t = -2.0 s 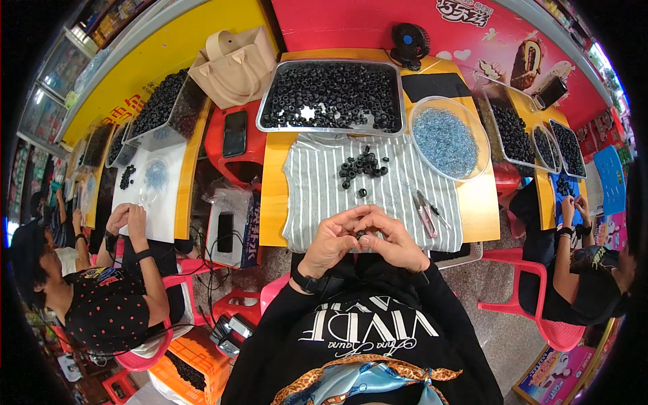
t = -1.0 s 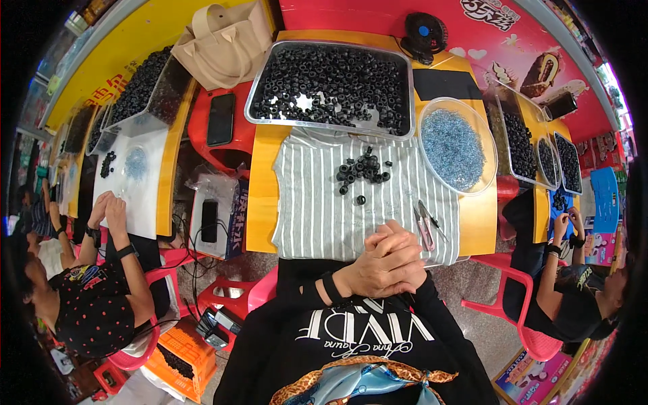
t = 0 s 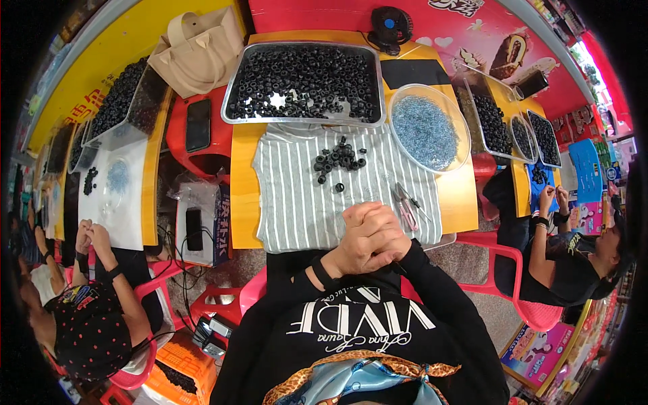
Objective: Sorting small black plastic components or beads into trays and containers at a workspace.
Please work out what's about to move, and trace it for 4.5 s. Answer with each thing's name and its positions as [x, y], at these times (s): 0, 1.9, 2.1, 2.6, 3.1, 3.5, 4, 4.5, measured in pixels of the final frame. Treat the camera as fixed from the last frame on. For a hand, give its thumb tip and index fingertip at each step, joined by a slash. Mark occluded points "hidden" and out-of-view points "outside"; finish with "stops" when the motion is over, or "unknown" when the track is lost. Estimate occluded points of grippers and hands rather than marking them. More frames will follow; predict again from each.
black plastic ring bead: [339, 187] [339, 187] [339, 187] [339, 187] [351, 205] [355, 210] [360, 216] [357, 218]
left hand: [398, 257]/[399, 235] [358, 225]/[362, 218] [328, 207]/[330, 197] [320, 203]/[316, 189] [323, 202]/[323, 195] [319, 200]/[320, 193] [328, 207]/[328, 199] [357, 226]/[360, 211]
right hand: [356, 210]/[355, 206] [381, 224]/[378, 217] [493, 153]/[498, 141] [359, 211]/[360, 202] [349, 212]/[351, 201] [356, 218]/[359, 210] [377, 214]/[381, 212] [379, 221]/[379, 220]

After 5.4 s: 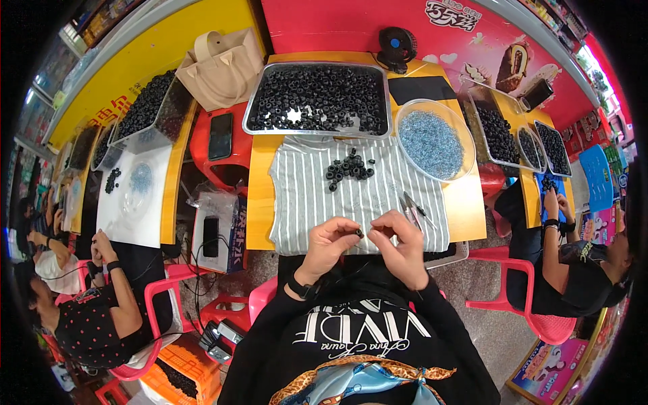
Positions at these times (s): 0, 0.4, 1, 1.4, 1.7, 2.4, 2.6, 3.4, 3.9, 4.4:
black plastic ring bead: [358, 233] [330, 217] [336, 216] [340, 212] [342, 213] [346, 218] stops
small black plastic insert: [372, 161] [372, 161] [372, 161] [372, 161] [375, 162] [347, 216] [345, 218] [343, 220] hidden hidden
left hand: [357, 240]/[360, 228] [323, 218]/[332, 211] [328, 215]/[335, 208] [336, 216]/[340, 204] [340, 216]/[344, 206] [341, 222]/[344, 211] [342, 223]/[345, 212] [343, 223]/[344, 214] [345, 226]/[349, 216] [339, 225]/[348, 212]
right hand: [370, 240]/[370, 234] outside [402, 311]/[397, 306] [380, 161]/[379, 155] [380, 167]/[381, 163] [350, 226]/[354, 221] [350, 227]/[353, 221] [347, 227]/[353, 223] [346, 230]/[356, 223] [342, 229]/[359, 221]

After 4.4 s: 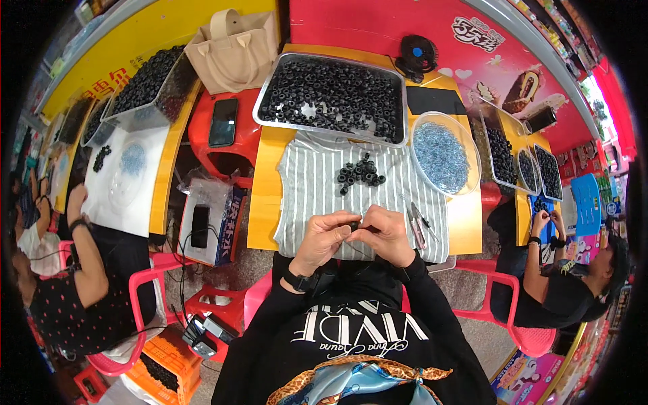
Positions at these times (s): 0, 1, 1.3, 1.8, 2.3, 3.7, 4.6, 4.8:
black plastic ring bead: [353, 227] [342, 223] [340, 220] [358, 235] [344, 231] hidden hidden hidden
left hand: [347, 231]/[357, 218] [337, 217]/[348, 220] [334, 214]/[347, 212] [352, 226]/[359, 206] [337, 201]/[362, 200] [310, 203]/[312, 193] [315, 193]/[321, 182] [318, 197]/[323, 186]
right hand: [350, 236]/[367, 229] [351, 251]/[368, 248] [354, 243]/[363, 236] [365, 237]/[367, 229] [367, 236]/[369, 220] [427, 215]/[431, 210] [429, 213]/[428, 213] [430, 216]/[430, 215]

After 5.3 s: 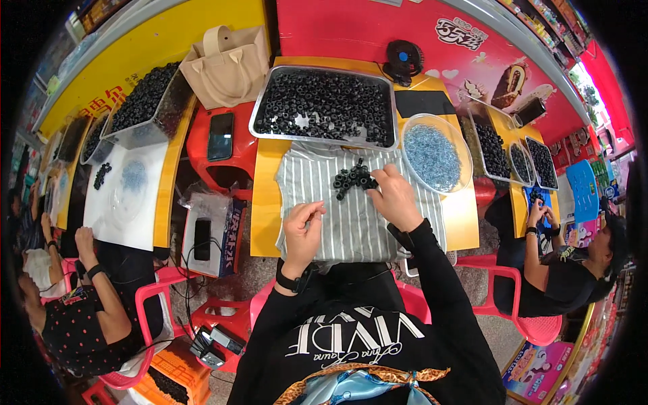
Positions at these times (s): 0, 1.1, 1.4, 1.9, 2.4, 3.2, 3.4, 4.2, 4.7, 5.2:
black plastic ring bead: hidden [358, 239] [345, 228] [345, 226] [351, 235] [343, 223] [344, 221] [349, 224] stops
left hand: [316, 215]/[321, 204] [351, 237]/[360, 224] [337, 229]/[345, 218] [337, 224]/[347, 219] [347, 234]/[355, 228] [336, 222]/[345, 215] [338, 224]/[345, 213] [341, 227]/[347, 218] [346, 230]/[350, 219] [347, 232]/[351, 223]
right hand: [373, 190]/[376, 178] [360, 243]/[362, 234] [368, 218]/[367, 211] [363, 228]/[364, 227] [355, 239]/[360, 237] [361, 195]/[360, 191] [364, 196]/[363, 195] [359, 231]/[357, 224] [359, 234]/[359, 229] [358, 236]/[360, 235]

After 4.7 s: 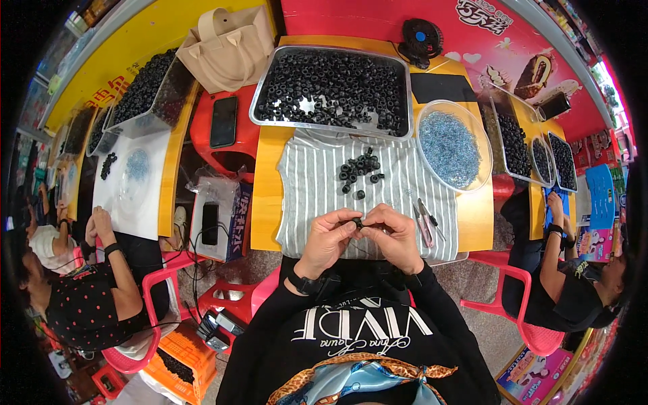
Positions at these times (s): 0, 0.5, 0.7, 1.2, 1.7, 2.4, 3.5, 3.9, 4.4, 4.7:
black plastic ring bead: [357, 223] [357, 224] [356, 224] [358, 225] [351, 222] [346, 212] [349, 216] stops
thin black-handled pick tool: [433, 221] [433, 221] [433, 221] [433, 221] [433, 221] [433, 221] [365, 229] stops
left hand: [352, 225]/[358, 213] [354, 227]/[359, 217] [354, 227]/[359, 219] [355, 232]/[365, 220] [344, 222]/[358, 215] [339, 212]/[354, 205] [344, 216]/[356, 208] [347, 219]/[355, 207] [354, 226]/[356, 210] [357, 226]/[358, 211]
right hand: [366, 231]/[366, 226] [365, 232]/[367, 231] [363, 231]/[365, 231] [362, 232]/[369, 229] [358, 236]/[368, 233] [367, 234]/[371, 232] [376, 237]/[370, 230] [371, 243]/[369, 231] [371, 248]/[369, 230] [373, 249]/[371, 231]

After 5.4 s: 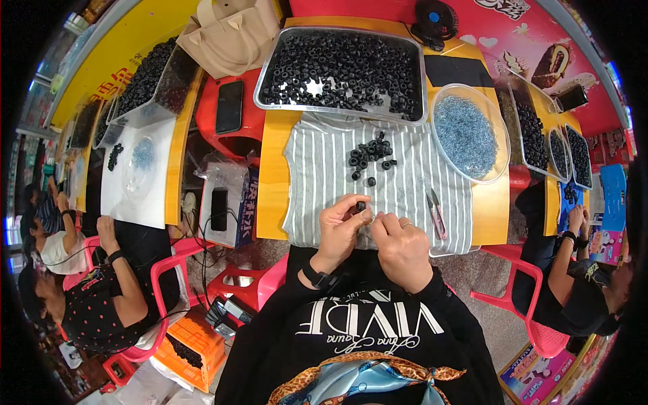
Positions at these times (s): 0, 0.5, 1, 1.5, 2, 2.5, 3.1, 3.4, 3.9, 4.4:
black plastic ring bead: [360, 207] [357, 205] [362, 214] [364, 211] [368, 216] [391, 218] [398, 221] [401, 223] [407, 226] [411, 233]
thin black-handled pick tool: [375, 217] [453, 202] [459, 211] stops
left hand: [371, 213]/[371, 200] [357, 211]/[366, 196] [354, 216]/[371, 209] [355, 213]/[372, 197] [366, 218]/[374, 189] [357, 213]/[351, 190] [413, 266]/[418, 252] [411, 262]/[417, 246] [396, 230]/[400, 215] [402, 236]/[405, 229]
right hand: [384, 239]/[382, 229] [457, 217]/[455, 208] [423, 216]/[424, 208] [384, 225]/[381, 209] [378, 220]/[368, 215] [393, 222]/[391, 216] [405, 216]/[413, 223] [400, 201]/[408, 198] [412, 219]/[404, 216] [421, 225]/[416, 226]

